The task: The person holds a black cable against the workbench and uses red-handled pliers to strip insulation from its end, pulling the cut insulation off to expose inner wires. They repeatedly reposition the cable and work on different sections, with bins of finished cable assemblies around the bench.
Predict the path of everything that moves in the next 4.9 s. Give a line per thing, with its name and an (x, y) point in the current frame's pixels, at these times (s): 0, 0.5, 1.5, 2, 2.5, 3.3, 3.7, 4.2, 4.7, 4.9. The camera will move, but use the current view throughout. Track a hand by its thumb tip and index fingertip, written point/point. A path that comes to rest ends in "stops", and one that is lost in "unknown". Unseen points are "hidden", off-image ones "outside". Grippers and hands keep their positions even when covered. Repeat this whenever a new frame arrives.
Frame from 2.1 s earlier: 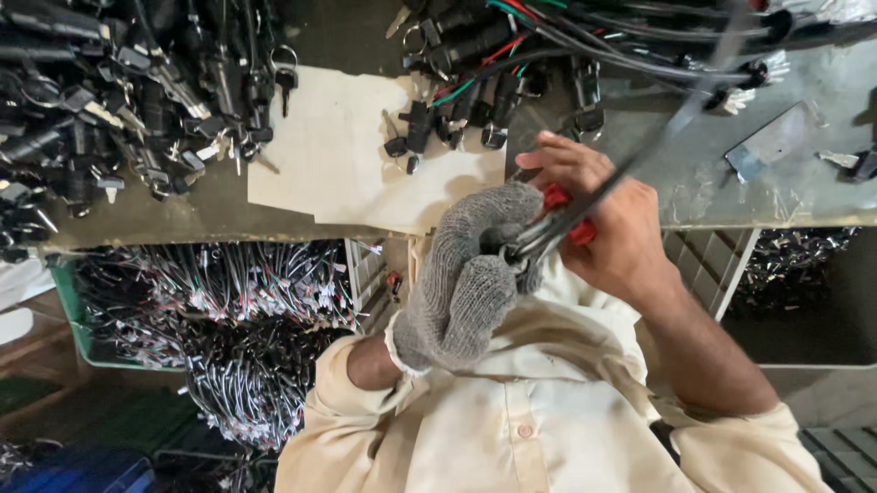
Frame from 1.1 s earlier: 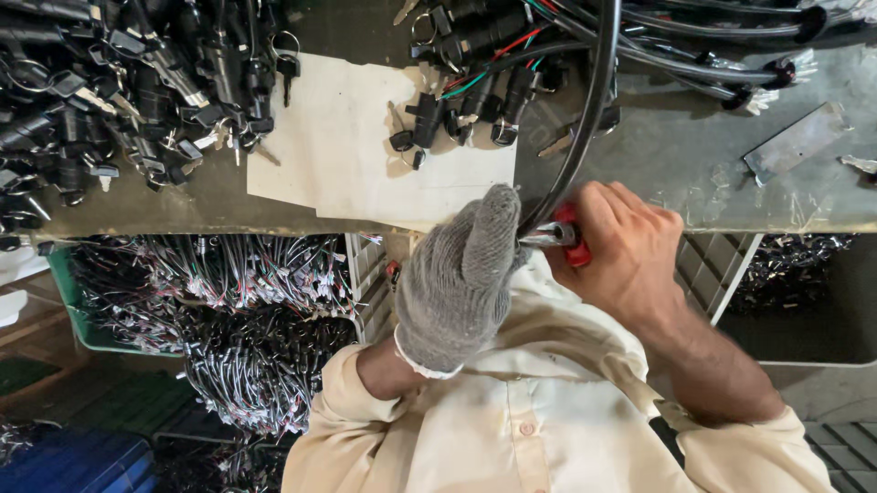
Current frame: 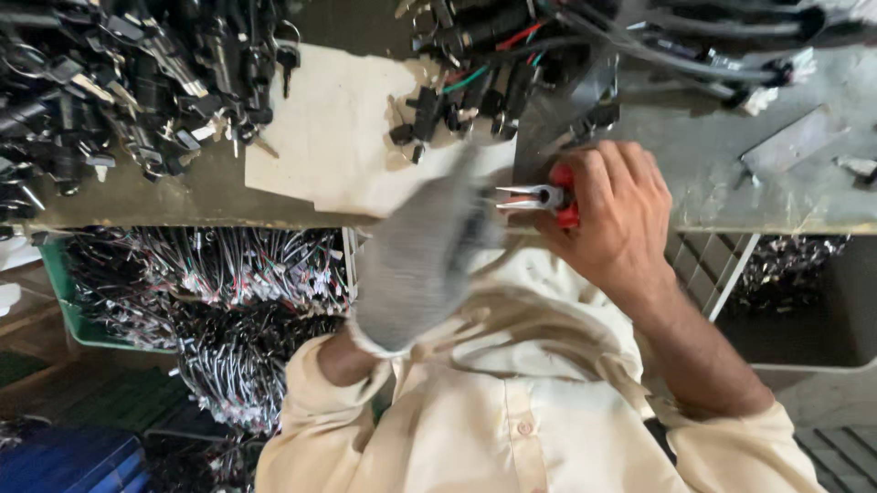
red-handled pliers: (551, 199) (583, 174) stops
black key switch with cable: (486, 63) (496, 54) (645, 195) (455, 410) (440, 238) (577, 152) (468, 215) (418, 227) (432, 207) (416, 162)
left hand: (480, 217)/(466, 174) (460, 118)/(445, 41) (528, 287)/(547, 253) (519, 228)/(547, 191) (425, 211)/(446, 205) (506, 234)/(523, 212) (505, 231)/(494, 179) (529, 250)/(517, 221) (530, 230)/(504, 197) (522, 227)/(507, 184)
right hand: (531, 214)/(571, 172) (560, 102)/(552, 55) (689, 190)/(607, 226) (481, 395)/(463, 380) (513, 263)/(531, 241) (680, 183)/(688, 167) (523, 256)/(533, 194) (541, 241)/(542, 198) (529, 232)/(536, 184) (541, 237)/(531, 190)

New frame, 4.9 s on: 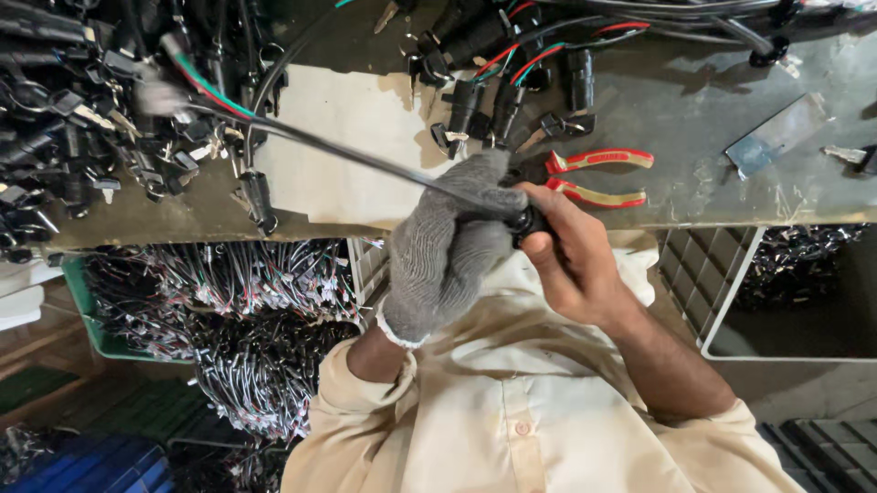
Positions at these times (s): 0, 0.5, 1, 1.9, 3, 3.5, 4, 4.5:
red-handled pliers: (565, 175) (565, 175) (565, 175) (662, 178) (556, 233) (546, 242) (556, 212) (568, 178)
black key switch with cable: (397, 171) (428, 160) (411, 226) (576, 152) (575, 141) (591, 146) (633, 220) (202, 158)
left hand: (508, 230)/(491, 188) (529, 257)/(530, 215) (527, 292)/(532, 266) (513, 259)/(525, 223) (502, 248)/(482, 194) (511, 267)/(485, 201) (505, 328)/(510, 261) (265, 172)/(186, 101)
right hand: (528, 238)/(518, 192) (531, 242)/(520, 250) (529, 287)/(485, 255) (585, 210)/(597, 172) (541, 241)/(553, 206) (527, 244)/(541, 215) (502, 244)/(545, 229) (531, 182)/(563, 106)

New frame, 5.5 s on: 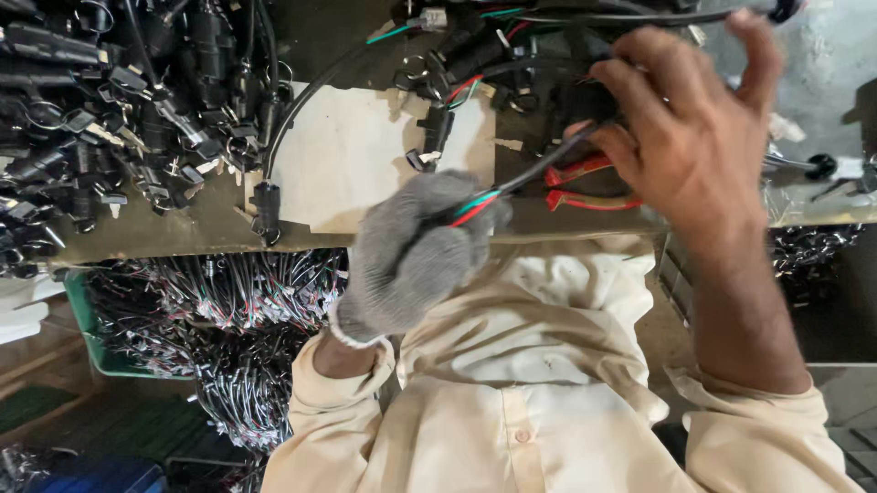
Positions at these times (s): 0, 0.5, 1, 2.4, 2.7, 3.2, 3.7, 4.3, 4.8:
black key switch with cable: (534, 167) (478, 204) (479, 250) (658, 357) (661, 270) (426, 242) (407, 191) (479, 151) (422, 246)
left hand: (449, 236)/(464, 208) (367, 278)/(384, 250) (403, 304)/(425, 268) (612, 388)/(625, 370) (553, 295)/(569, 278) (497, 244)/(472, 198) (523, 271)/(506, 228) (532, 275)/(519, 207) (522, 334)/(534, 301)
right hand: (605, 143)/(623, 88) (591, 112)/(606, 86) (699, 51)/(739, 45) (849, 399)/(737, 367) (820, 252)/(780, 233) (534, 242)/(524, 193) (548, 257)/(523, 217) (532, 258)/(520, 257) (542, 320)/(495, 284)

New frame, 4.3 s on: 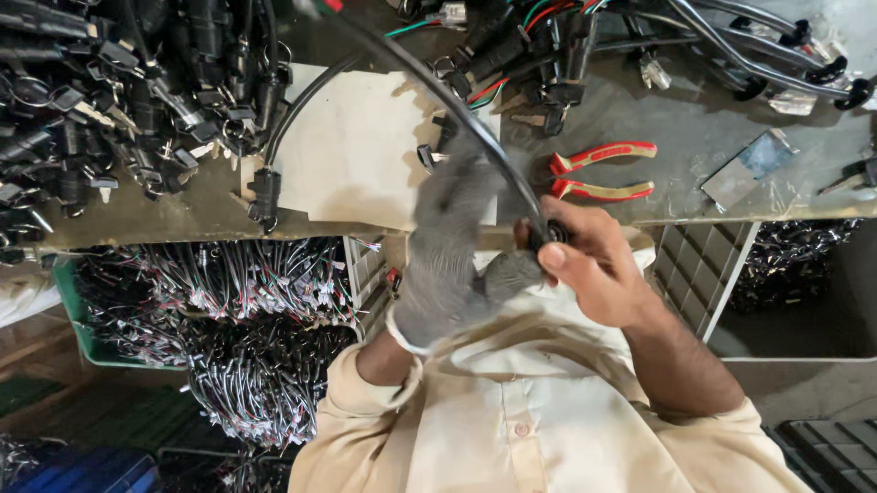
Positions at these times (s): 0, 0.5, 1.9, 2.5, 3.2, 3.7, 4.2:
red-handled pliers: (569, 174) (569, 174) (551, 217) (545, 226) (545, 236) (545, 226) (558, 171)
black key switch with cable: (482, 137) (423, 234) (613, 165) (573, 136) (607, 146) (612, 187) hidden
left hand: (536, 263)/(524, 194) (526, 323)/(538, 290) (506, 296)/(495, 212) (498, 253)/(481, 193) (518, 272)/(503, 189) (505, 263)/(505, 197) (231, 111)/(61, 80)
right hand: (534, 246)/(522, 246) (543, 310)/(496, 274) (513, 212)/(563, 200) (532, 227)/(553, 202) (526, 234)/(542, 207) (514, 242)/(528, 204) (621, 100)/(639, 49)

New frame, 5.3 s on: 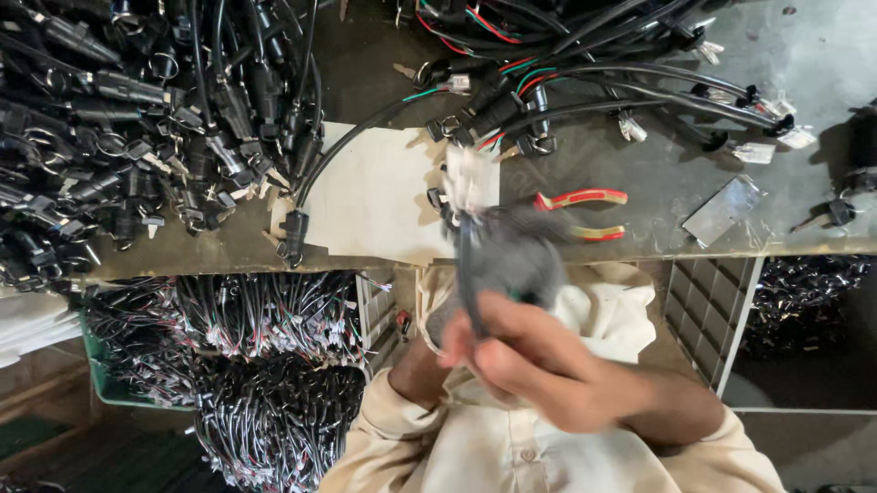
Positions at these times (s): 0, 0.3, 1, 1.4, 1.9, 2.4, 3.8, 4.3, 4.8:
black key switch with cable: (474, 315) (461, 322) (685, 370) (515, 206) (445, 272) (407, 233) (485, 186) (441, 257) (495, 171)
left hand: (549, 280)/(565, 247) (450, 279)/(452, 234) (642, 409)/(649, 386) (508, 267)/(530, 243) (531, 288)/(529, 255) (539, 282)/(530, 243) (530, 279)/(520, 218) (529, 335)/(538, 305) (502, 260)/(512, 224)
right hand: (522, 328)/(507, 337) (515, 345)/(512, 337) (714, 388)/(817, 378) (608, 233)/(582, 159) (540, 273)/(569, 222) (548, 280)/(551, 234) (545, 282)/(530, 264) (547, 331)/(506, 284) (526, 279)/(562, 216)

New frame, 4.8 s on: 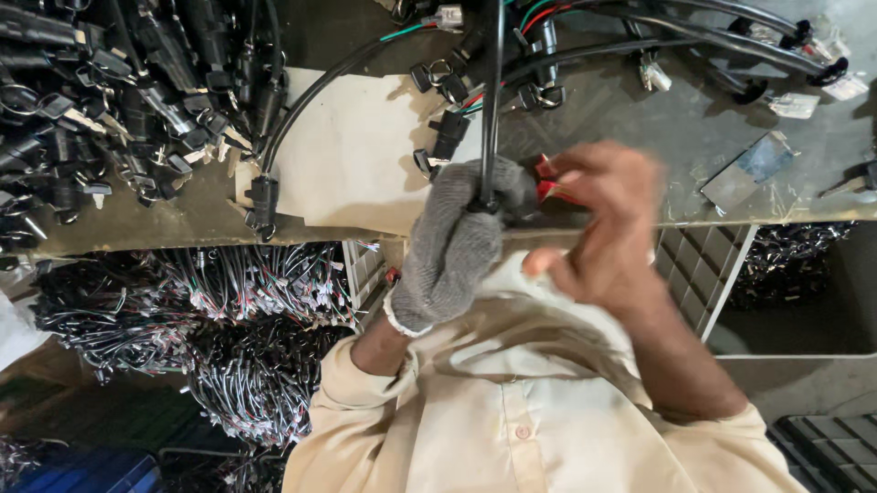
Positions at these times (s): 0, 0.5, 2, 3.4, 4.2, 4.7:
red-handled pliers: (551, 181) (658, 192) (551, 239) (562, 166) stops
black key switch with cable: (491, 123) (600, 146) (607, 146) hidden hidden hidden
black key switch with cable: (518, 74) (518, 74) (518, 74) (483, 189) (499, 296) (433, 247)
left hand: (498, 228)/(510, 186) (506, 252)/(528, 216) (504, 246)/(494, 195) (465, 208)/(439, 150) (510, 236)/(523, 218) (462, 279)/(459, 256)
right hand: (524, 248)/(566, 176) (587, 212)/(592, 172) (527, 252)/(548, 215) (581, 106)/(576, 86) (527, 352)/(504, 353) (486, 300)/(480, 279)

